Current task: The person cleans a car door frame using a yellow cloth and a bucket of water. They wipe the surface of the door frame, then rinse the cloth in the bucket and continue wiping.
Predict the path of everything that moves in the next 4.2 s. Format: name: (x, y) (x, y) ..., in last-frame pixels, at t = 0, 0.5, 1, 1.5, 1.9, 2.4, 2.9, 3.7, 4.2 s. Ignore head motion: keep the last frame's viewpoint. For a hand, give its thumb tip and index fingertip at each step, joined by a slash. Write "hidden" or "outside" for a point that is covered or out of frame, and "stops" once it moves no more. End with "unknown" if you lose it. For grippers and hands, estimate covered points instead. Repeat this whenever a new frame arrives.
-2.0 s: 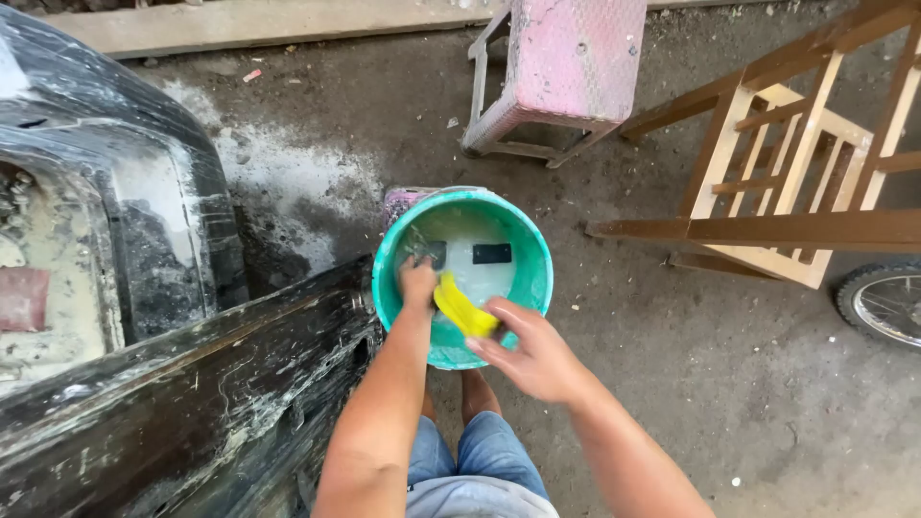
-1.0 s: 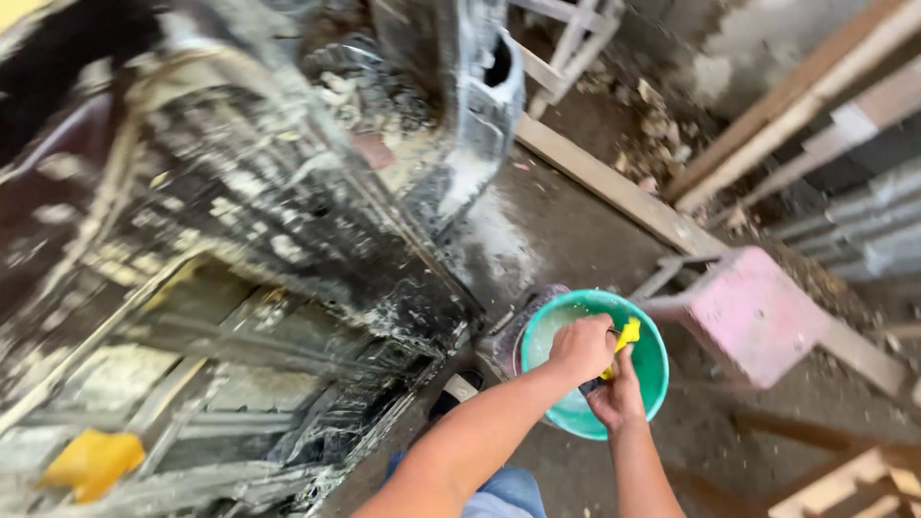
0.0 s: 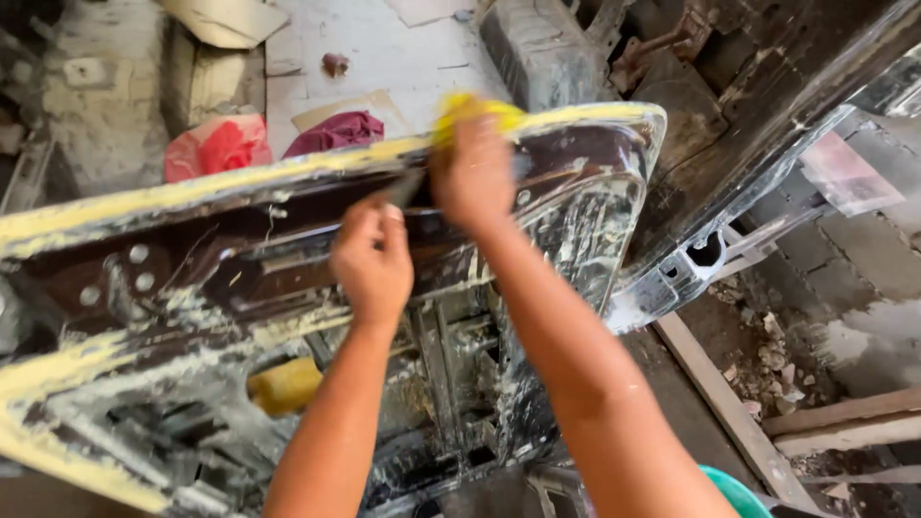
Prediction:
yellow cloth: (472, 118) (600, 103) (610, 103) (439, 112) (356, 134) (332, 149) (453, 112) stops
dark gray sandpaper piece: (403, 190) (444, 153) (434, 138) (312, 135) (253, 157) (202, 173) (313, 147) (268, 156) (289, 153)
left hand: (391, 207)/(389, 211) (441, 168)/(440, 146) (497, 186)/(449, 131) (384, 177)/(310, 145) (316, 197)/(249, 162) (272, 214)/(218, 182) (391, 191)/(330, 158) (361, 196)/(298, 154) (362, 188)/(304, 152)
right hand: (434, 152)/(465, 99) (585, 127)/(589, 93) (580, 129)/(587, 92) (436, 138)/(429, 104) (352, 170)/(333, 123) (350, 175)/(335, 143) (449, 114)/(461, 97) (454, 116)/(467, 102) (457, 116)/(470, 100)

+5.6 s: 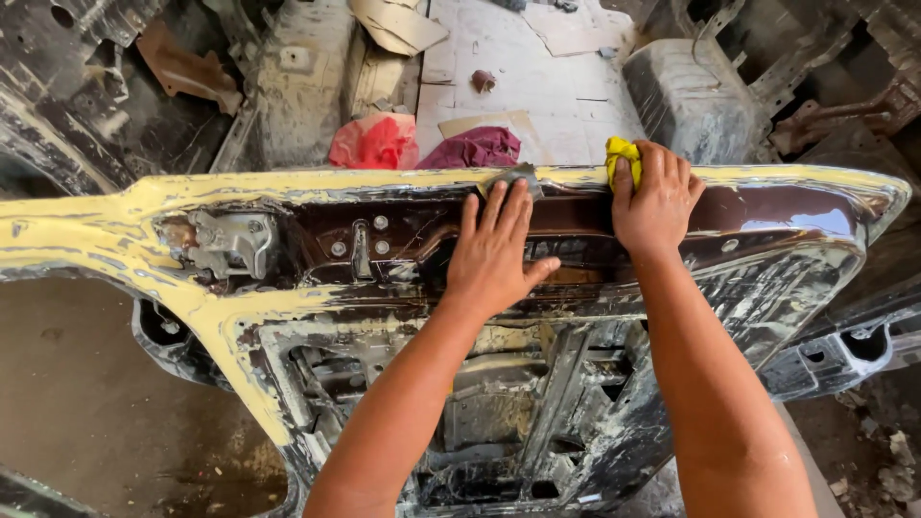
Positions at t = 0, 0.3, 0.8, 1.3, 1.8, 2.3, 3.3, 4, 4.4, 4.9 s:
yellow cloth: (623, 160) (620, 156) (620, 160) (481, 173) (437, 178) (426, 172) (390, 180) (389, 193) (400, 190) (407, 185)
dark gray sandpaper piece: (511, 184) (418, 168) (412, 170) (416, 184) (286, 183) (355, 201) (323, 183) (349, 198) (350, 189) (271, 189)
left hand: (558, 262)/(524, 194) (499, 226)/(435, 175) (484, 224)/(421, 171) (484, 255)/(432, 191) (365, 231)/(304, 187) (409, 282)/(374, 209) (390, 251)/(341, 191) (408, 274)/(369, 211) (401, 254)/(360, 195) (350, 229)/(291, 197)
right hand: (623, 159)/(639, 144) (618, 161)/(635, 146) (617, 164)/(632, 146) (484, 176)/(488, 153) (436, 179)/(448, 163) (424, 171)/(436, 157) (391, 192)/(394, 167) (388, 201)/(395, 162) (401, 196)/(406, 159) (411, 188)/(417, 158)

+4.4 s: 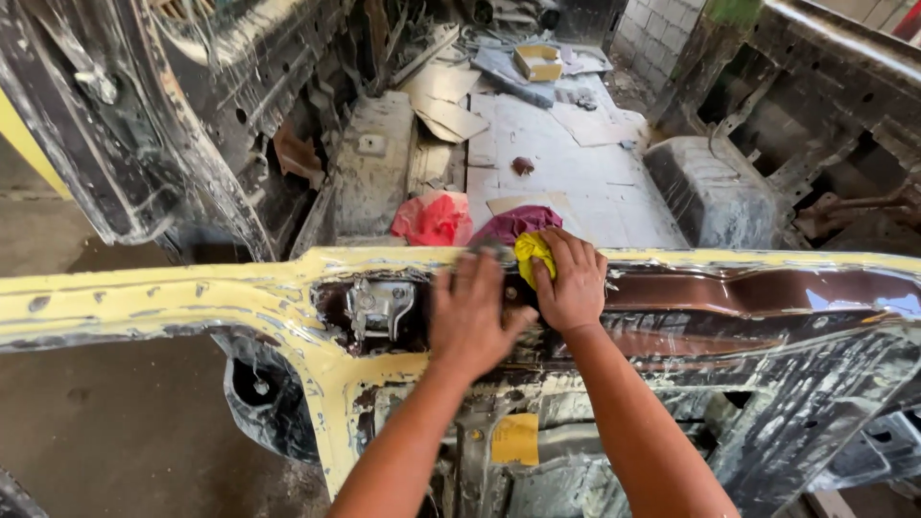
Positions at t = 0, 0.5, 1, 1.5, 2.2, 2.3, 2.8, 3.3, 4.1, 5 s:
yellow cloth: (534, 256) (540, 251) (536, 265) (538, 266) (552, 263) (553, 260) (538, 269) (469, 272) (532, 276) (577, 275)
dark gray sandpaper piece: (488, 253) (418, 250) (497, 262) (439, 253) (429, 255) (466, 257) (484, 264) (543, 264) (636, 264) (661, 265)
left hand: (534, 312)/(491, 259) (484, 288)/(430, 258) (545, 334)/(507, 274) (496, 299)/(444, 265) (485, 299)/(435, 265) (527, 314)/(474, 268) (520, 333)/(487, 270) (471, 293)/(452, 258) (539, 287)/(523, 248) (591, 283)/(573, 252)
right hand: (534, 261)/(541, 230) (543, 255)/(551, 230) (531, 273)/(545, 254) (534, 275)/(549, 257) (552, 271)/(565, 244) (558, 270)/(566, 237) (543, 268)/(545, 252) (495, 284)/(484, 253) (593, 299)/(617, 266) (625, 308)/(663, 264)

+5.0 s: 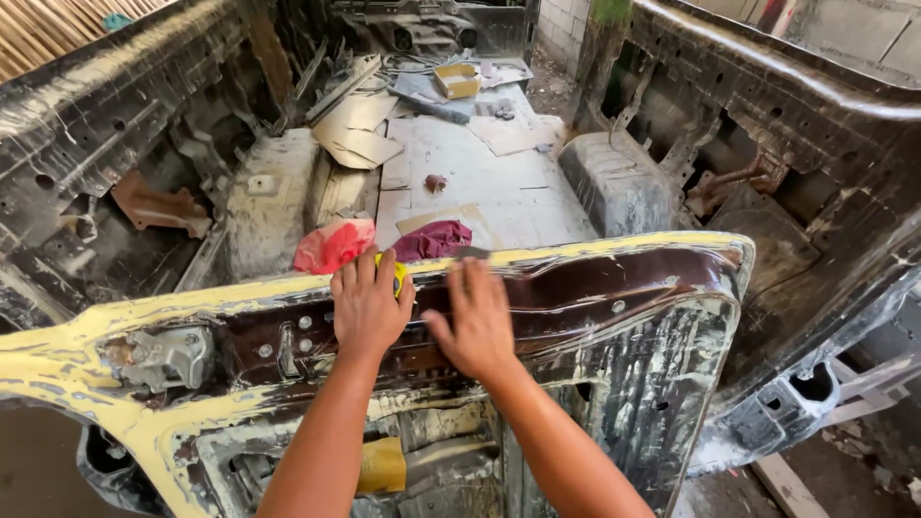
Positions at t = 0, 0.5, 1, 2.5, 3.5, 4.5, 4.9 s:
yellow cloth: (394, 272) (458, 254) (445, 255) (488, 273) stops
dark gray sandpaper piece: (471, 258) (503, 249) (537, 244) (633, 236) (530, 254) (557, 245) (526, 253)
left hand: (408, 279)/(388, 250) (470, 266)/(458, 236) (455, 261)/(444, 236) (497, 277)/(488, 241) (493, 276)/(480, 241) stops
right hand: (437, 302)/(473, 257) (479, 294)/(493, 256) (509, 281)/(530, 249) (580, 263)/(619, 239) (521, 293)/(538, 252) (533, 293)/(547, 253) (509, 299)/(519, 265)

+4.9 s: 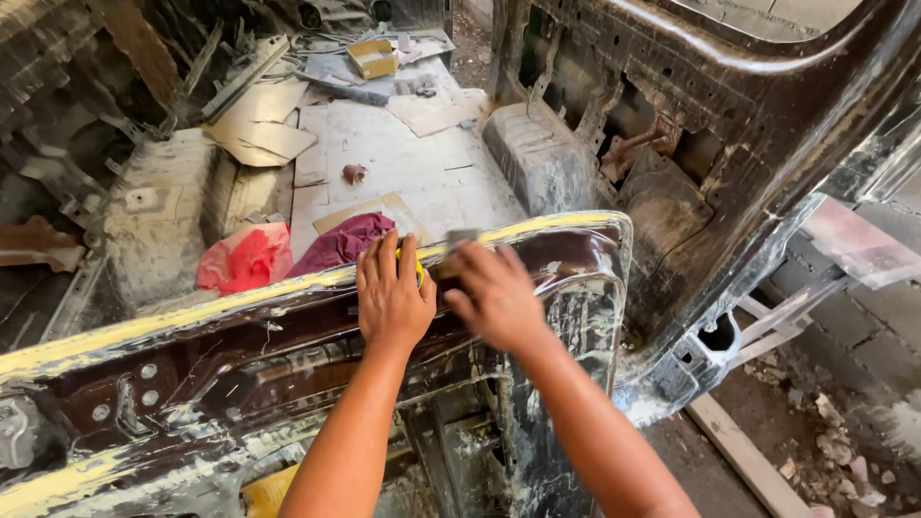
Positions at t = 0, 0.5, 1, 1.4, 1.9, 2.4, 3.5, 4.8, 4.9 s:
dark gray sandpaper piece: (460, 243) (499, 222) (506, 223) (477, 232) (498, 231) (543, 221) (523, 225) hidden hidden
left hand: (425, 272)/(408, 235) (424, 268)/(407, 232) (425, 271)/(407, 232) (424, 273)/(406, 233) (426, 273)/(392, 229) (425, 275)/(398, 234) (429, 273)/(408, 233) (584, 232)/(599, 202) (601, 226)/(617, 198)
right hand: (447, 295)/(454, 256) (489, 268)/(491, 234) (482, 276)/(492, 237) (461, 284)/(469, 243) (472, 282)/(483, 246) (516, 262)/(530, 232) (487, 262)/(505, 234) (570, 256)/(581, 240) (568, 260)/(596, 239)

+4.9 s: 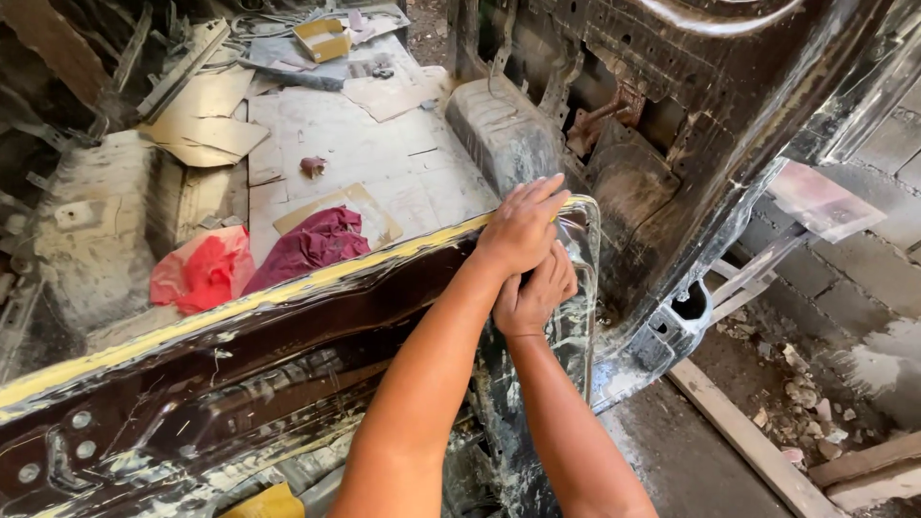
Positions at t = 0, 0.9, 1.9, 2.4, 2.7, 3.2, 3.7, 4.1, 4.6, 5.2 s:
yellow cloth: hidden (132, 308) (121, 307) (128, 307) (127, 306) (125, 308) (125, 308) (122, 310) (191, 309) (185, 303)
dark gray sandpaper piece: hidden (277, 269) (253, 275) (293, 264) (264, 276) (268, 277) (294, 264) (258, 275) (266, 279) (352, 262)
left hand: (548, 221)/(563, 189) (143, 319)/(106, 282) (131, 318)/(94, 276) (139, 319)/(99, 282) (139, 319)/(97, 283) (135, 320)/(94, 280) (136, 320)/(95, 281) (134, 321)/(91, 280) (195, 324)/(172, 284) (194, 324)/(172, 289)
right hand: (510, 263)/(540, 237) (215, 340)/(250, 275) (222, 336)/(248, 283) (256, 331)/(267, 284) (233, 323)/(256, 279) (234, 328)/(249, 281) (264, 314)/(278, 273) (223, 335)/(236, 285) (238, 339)/(248, 293) (317, 297)/(336, 268)

